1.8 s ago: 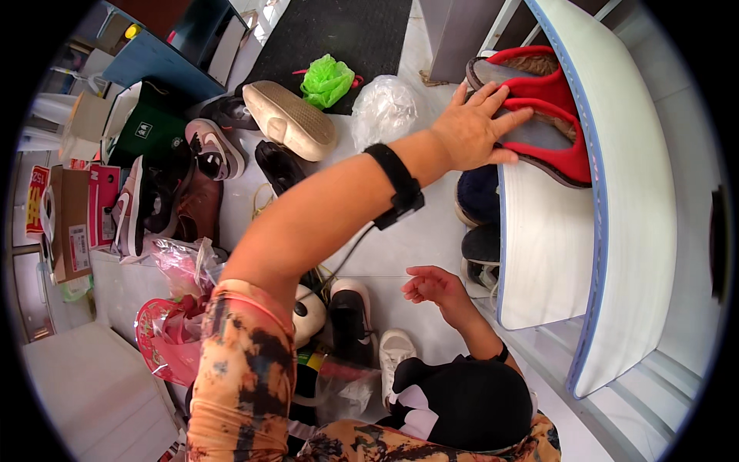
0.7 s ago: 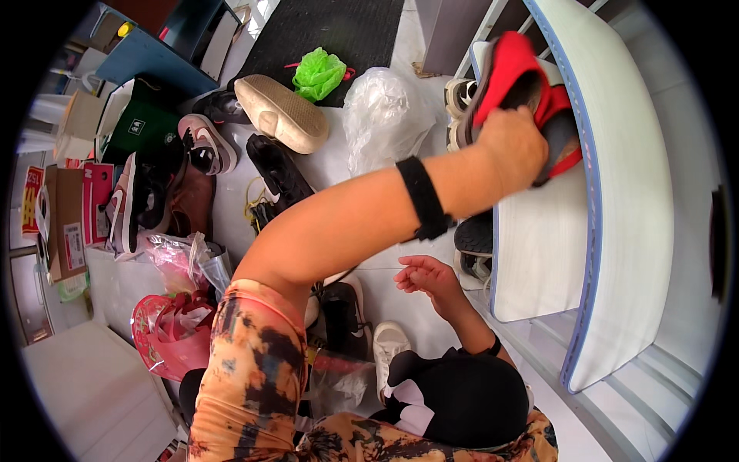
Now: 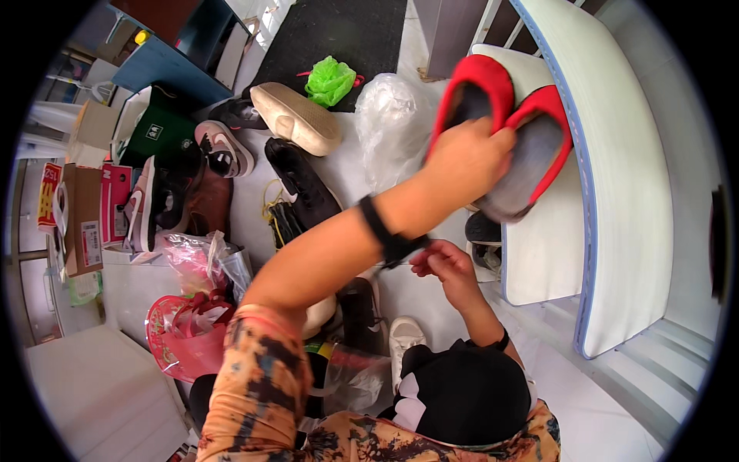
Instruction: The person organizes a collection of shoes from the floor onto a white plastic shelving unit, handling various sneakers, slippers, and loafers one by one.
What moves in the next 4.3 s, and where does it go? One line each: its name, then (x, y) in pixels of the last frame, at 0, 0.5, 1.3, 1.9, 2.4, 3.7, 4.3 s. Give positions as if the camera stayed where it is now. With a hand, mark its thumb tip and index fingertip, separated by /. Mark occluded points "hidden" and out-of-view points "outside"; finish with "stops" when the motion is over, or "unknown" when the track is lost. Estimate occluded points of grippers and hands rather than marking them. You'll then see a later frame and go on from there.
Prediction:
red slipper: (471, 102) (278, 265) (268, 258) (281, 269) (282, 267) (261, 305) (286, 314)
red slipper: (531, 150) (363, 260) (372, 254) (342, 253) (353, 237) (368, 286) (390, 299)
left hand: (504, 156)/(504, 145) (331, 300)/(332, 282) (253, 251)/(252, 247) (271, 253)/(267, 260) (289, 270)/(285, 232) (310, 317)/(294, 278) (325, 334)/(303, 287)
right hand: (432, 256)/(422, 247) (403, 223)/(390, 223) (438, 234)/(416, 224) (384, 270)/(381, 260) (400, 252)/(397, 241) (426, 256)/(419, 262) (441, 268)/(440, 275)

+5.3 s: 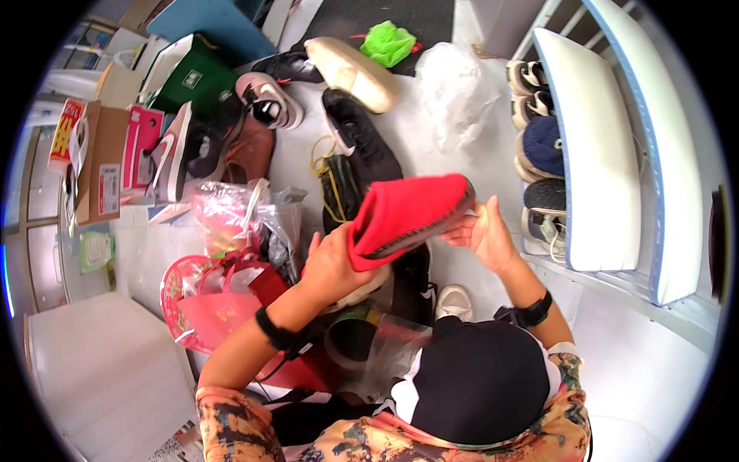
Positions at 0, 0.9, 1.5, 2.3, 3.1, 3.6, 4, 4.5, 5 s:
red slipper: (375, 231) (373, 153) (362, 212) (336, 208) (371, 168) (410, 154) (412, 147) (561, 39) (574, 40)
red slipper: (421, 210) (515, 129) (478, 135) (464, 186) (427, 214) (402, 203) (403, 203) (559, 87) (568, 79)
left hand: (377, 270)/(353, 219) (433, 179)/(436, 103) (350, 250)/(335, 201) (310, 223)/(338, 194) (326, 185)/(330, 138) (384, 172)/(398, 138) (255, 282)/(259, 257) (209, 290)/(208, 275) (219, 292)/(218, 277)
right hand: (489, 195)/(450, 205) (526, 156)/(500, 151) (495, 152)/(494, 143) (492, 175)/(477, 167) (475, 173)/(475, 159) (439, 202)/(452, 163) (439, 177)/(438, 159) (593, 70)/(591, 53) (598, 62)/(623, 79)

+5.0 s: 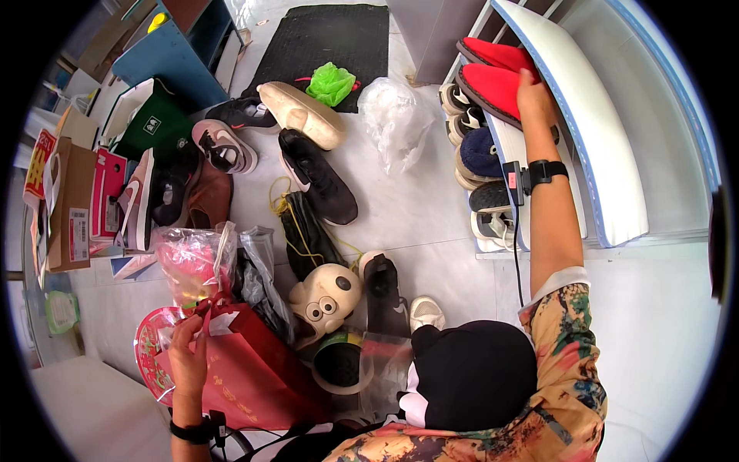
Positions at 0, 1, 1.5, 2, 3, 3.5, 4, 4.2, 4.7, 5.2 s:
red slipper: (497, 92) (507, 90) (529, 92) (537, 88) (522, 90) stops
black sneaker with orange logo: (173, 185) (173, 185) (173, 185) (173, 185) (173, 185) (183, 172) (186, 208) (206, 213) (201, 213) (236, 148)
black sneaker with orange logo: (241, 113) (241, 113) (241, 113) (241, 113) (241, 113) (241, 113) (241, 113) (241, 113) (252, 112) (320, 150)
left hand: (200, 337)/(197, 322) (201, 342)/(199, 329) (201, 342)/(200, 330) (206, 340)/(201, 327) (230, 218)/(226, 207) (175, 217)/(165, 191) (213, 264)/(185, 225) (229, 276)/(215, 230) (236, 272)/(205, 231) (268, 235)/(227, 184)
right hand: (523, 71)/(547, 80) (534, 52)/(553, 56) (489, 89)/(518, 69) (504, 87)/(529, 73) (338, 215)/(337, 201) (266, 191)/(255, 181) (260, 184)/(248, 171) (251, 142)/(243, 127) (255, 138)/(258, 129) (322, 217)/(334, 202)

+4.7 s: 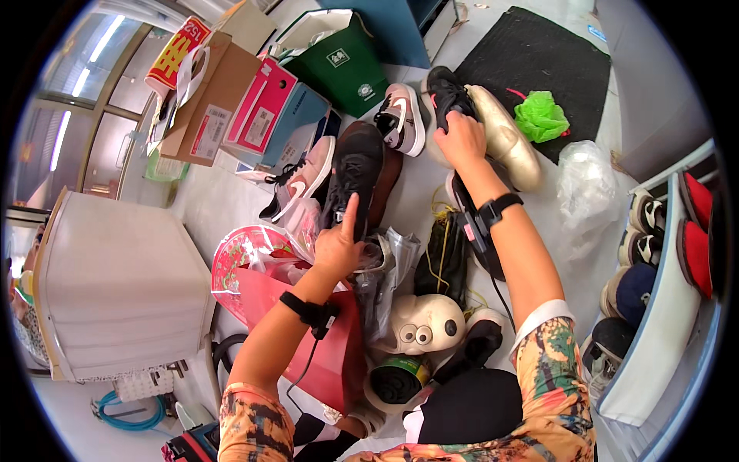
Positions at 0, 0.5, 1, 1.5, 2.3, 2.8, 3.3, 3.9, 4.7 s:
black sneaker with orange logo: (354, 176) (431, 152) (472, 216) (462, 215) (631, 312) (683, 315) (683, 289) stops
black sneaker with orange logo: (450, 102) (513, 204) (514, 233) (512, 231) (656, 371) (655, 358) (662, 333) (657, 358) (676, 342)
left hand: (359, 247)/(350, 196) (415, 251)/(405, 188) (450, 284)/(465, 244) (415, 293)/(427, 265) (318, 244)/(322, 218) (335, 225)/(343, 204) (343, 230)/(351, 214) (354, 234)/(364, 224) (363, 240)/(371, 230)
right hand: (443, 130)/(450, 123) (474, 265)/(492, 260) (468, 249)/(469, 264) (450, 262)/(470, 256) (627, 357)/(629, 360) unknown

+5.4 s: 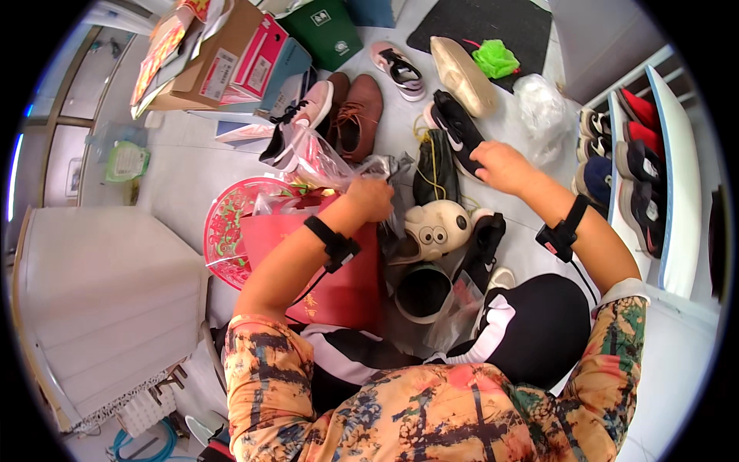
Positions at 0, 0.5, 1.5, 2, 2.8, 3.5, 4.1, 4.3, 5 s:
pink and white sneaker: (397, 70) (397, 70) (394, 76) (484, 69) (622, 240) (635, 245) (630, 248) stops
pink and white sneaker: (301, 118) (301, 118) (346, 164) (342, 158) (355, 153) (358, 146) (360, 123) (376, 118) (507, 147)
left hand: (391, 209)/(390, 195) (322, 137)/(315, 133) (348, 207)/(328, 203) (343, 201)/(322, 196) (364, 193)/(346, 185) (362, 193)/(346, 186) (328, 140)/(314, 136) (342, 135)/(326, 130) (456, 119)/(486, 136)
right hand: (479, 172)/(479, 164) (436, 210)/(435, 204) (400, 93)/(400, 93) (490, 138)/(505, 143) (597, 234)/(610, 236) (632, 227)/(638, 231) (634, 238)/(642, 237) (627, 229)/(634, 226) (565, 223)/(562, 200)

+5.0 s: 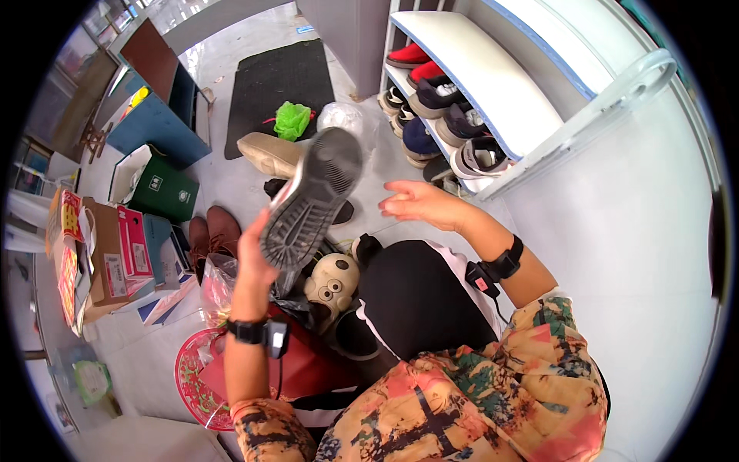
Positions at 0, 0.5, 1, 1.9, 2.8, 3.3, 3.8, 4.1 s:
pink and white sneaker: (309, 199) (443, 166) (460, 145) (487, 153) stops
left hand: (265, 210)/(293, 203) (383, 173)/(379, 152) (450, 171)/(432, 124) (493, 171)/(479, 137) (282, 216)/(271, 201) (233, 275)/(222, 269) (225, 275)/(215, 278) (206, 261)/(199, 259)
right hand: (393, 207)/(386, 190) (452, 178)/(439, 175) (475, 180)/(470, 166) (469, 218)/(471, 193) (429, 225)/(419, 216) (408, 245)/(401, 239) (412, 281)/(406, 277) unknown

